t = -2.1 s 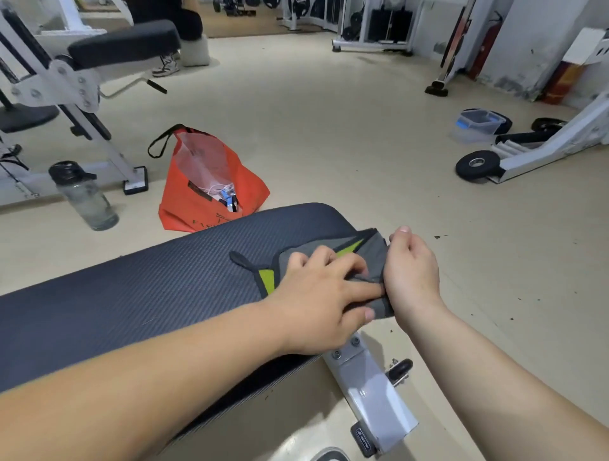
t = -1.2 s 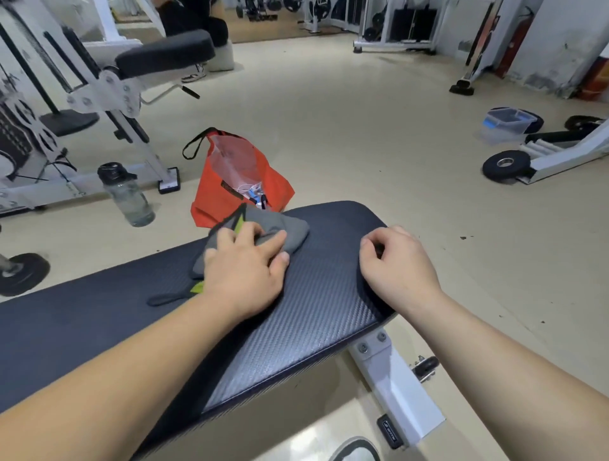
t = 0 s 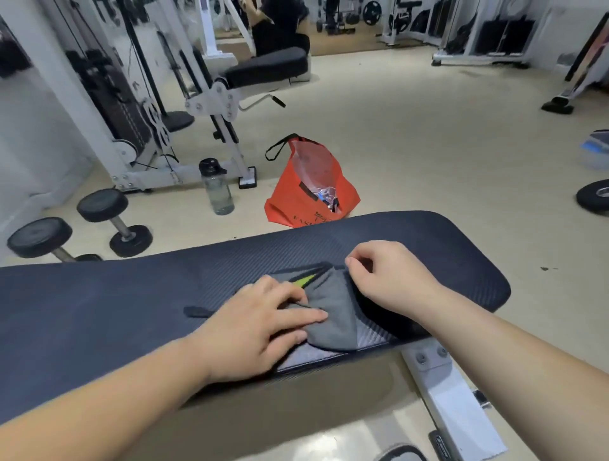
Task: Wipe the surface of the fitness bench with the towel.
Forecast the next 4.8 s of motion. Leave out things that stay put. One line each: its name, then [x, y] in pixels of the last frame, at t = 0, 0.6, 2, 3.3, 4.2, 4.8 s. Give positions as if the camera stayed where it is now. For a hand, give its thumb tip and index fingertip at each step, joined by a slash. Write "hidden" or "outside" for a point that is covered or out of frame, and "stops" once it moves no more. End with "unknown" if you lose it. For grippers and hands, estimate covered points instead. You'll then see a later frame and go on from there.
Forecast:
gray and green towel: [304, 306] [209, 290] [88, 324] [11, 369] [100, 272] outside
left hand: [305, 331]/[324, 312] [238, 290]/[233, 270] [116, 323]/[110, 304] [9, 391]/[33, 351] [100, 282]/[118, 258] outside
right hand: [350, 257]/[350, 271] [297, 256]/[306, 273] [193, 258]/[201, 264] [92, 304]/[108, 303] [148, 252]/[149, 245] outside

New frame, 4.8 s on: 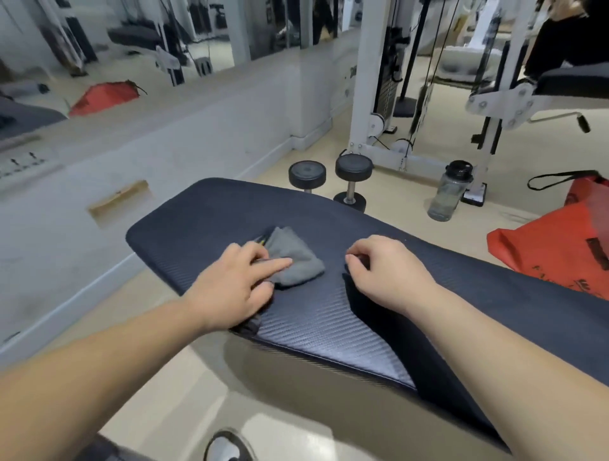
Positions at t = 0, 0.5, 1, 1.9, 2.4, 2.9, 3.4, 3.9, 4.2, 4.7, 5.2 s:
gray and green towel: [281, 264] [284, 243] [356, 214] [212, 246] [168, 217] [190, 195] [310, 213] [237, 226] [283, 271] [187, 224] [150, 225]
left hand: [271, 279]/[287, 257] [290, 255]/[297, 234] [356, 222]/[362, 208] [201, 261]/[218, 241] [171, 227]/[180, 212] [193, 200]/[198, 188] [333, 226]/[338, 215] [250, 243]/[248, 233] [284, 276]/[300, 273] [165, 200]/[177, 207] [161, 230]/[161, 216]
right hand: [350, 256]/[347, 261] [370, 251]/[372, 251] [420, 242]/[413, 234] [255, 238]/[256, 240] [224, 231]/[226, 229] [283, 204]/[293, 212] [344, 194]/[342, 200] [317, 228]/[318, 247] [346, 277]/[312, 243] [293, 233]/[294, 230] [224, 224]/[230, 219]

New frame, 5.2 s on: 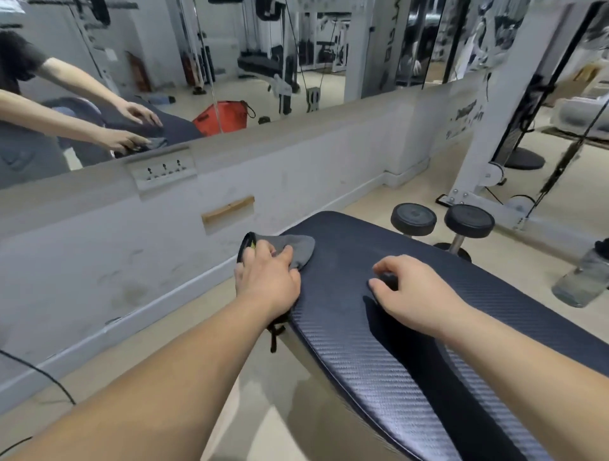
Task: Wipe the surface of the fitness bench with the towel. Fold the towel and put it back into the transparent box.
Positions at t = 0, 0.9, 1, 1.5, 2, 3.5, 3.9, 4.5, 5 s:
gray and green towel: [281, 257] [323, 212] [345, 215] [422, 249] [591, 351] outside hidden hidden hidden
left hand: [293, 265]/[291, 248] [360, 212]/[354, 216] [395, 223]/[388, 229] [494, 264]/[483, 268] outside unknown
right hand: [371, 279]/[371, 271] [441, 252]/[438, 261] [446, 255]/[437, 259] [591, 316]/[557, 306] outside unknown

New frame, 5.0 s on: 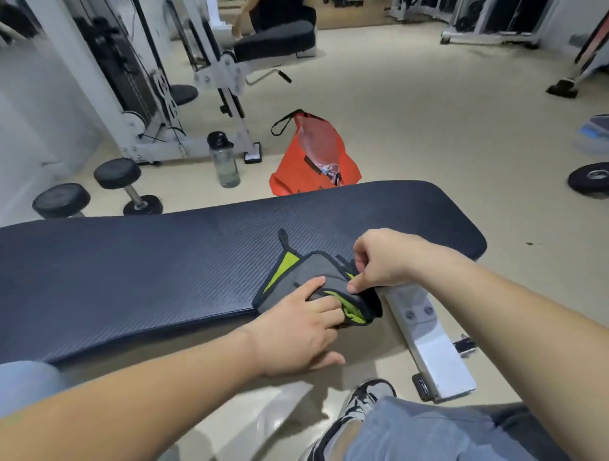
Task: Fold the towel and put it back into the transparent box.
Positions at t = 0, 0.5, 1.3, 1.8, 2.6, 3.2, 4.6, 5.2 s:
gray and green towel: [319, 285] [275, 303] outside outside outside outside outside hidden
left hand: [339, 345]/[315, 337] [242, 313]/[261, 311] outside outside outside outside outside unknown
right hand: [348, 292]/[368, 273] [225, 247]/[245, 250] outside outside outside outside outside unknown

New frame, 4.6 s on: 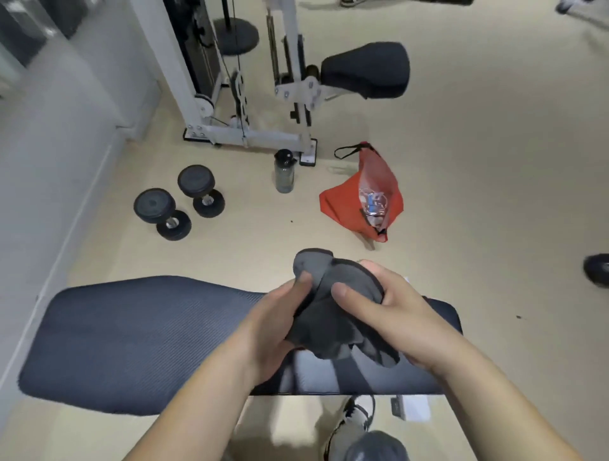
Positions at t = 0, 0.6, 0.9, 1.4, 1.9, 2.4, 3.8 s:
gray and green towel: [338, 306] outside outside hidden outside outside outside
left hand: [308, 274]/[335, 283] outside unknown
right hand: [336, 286]/[334, 289] outside outside unknown

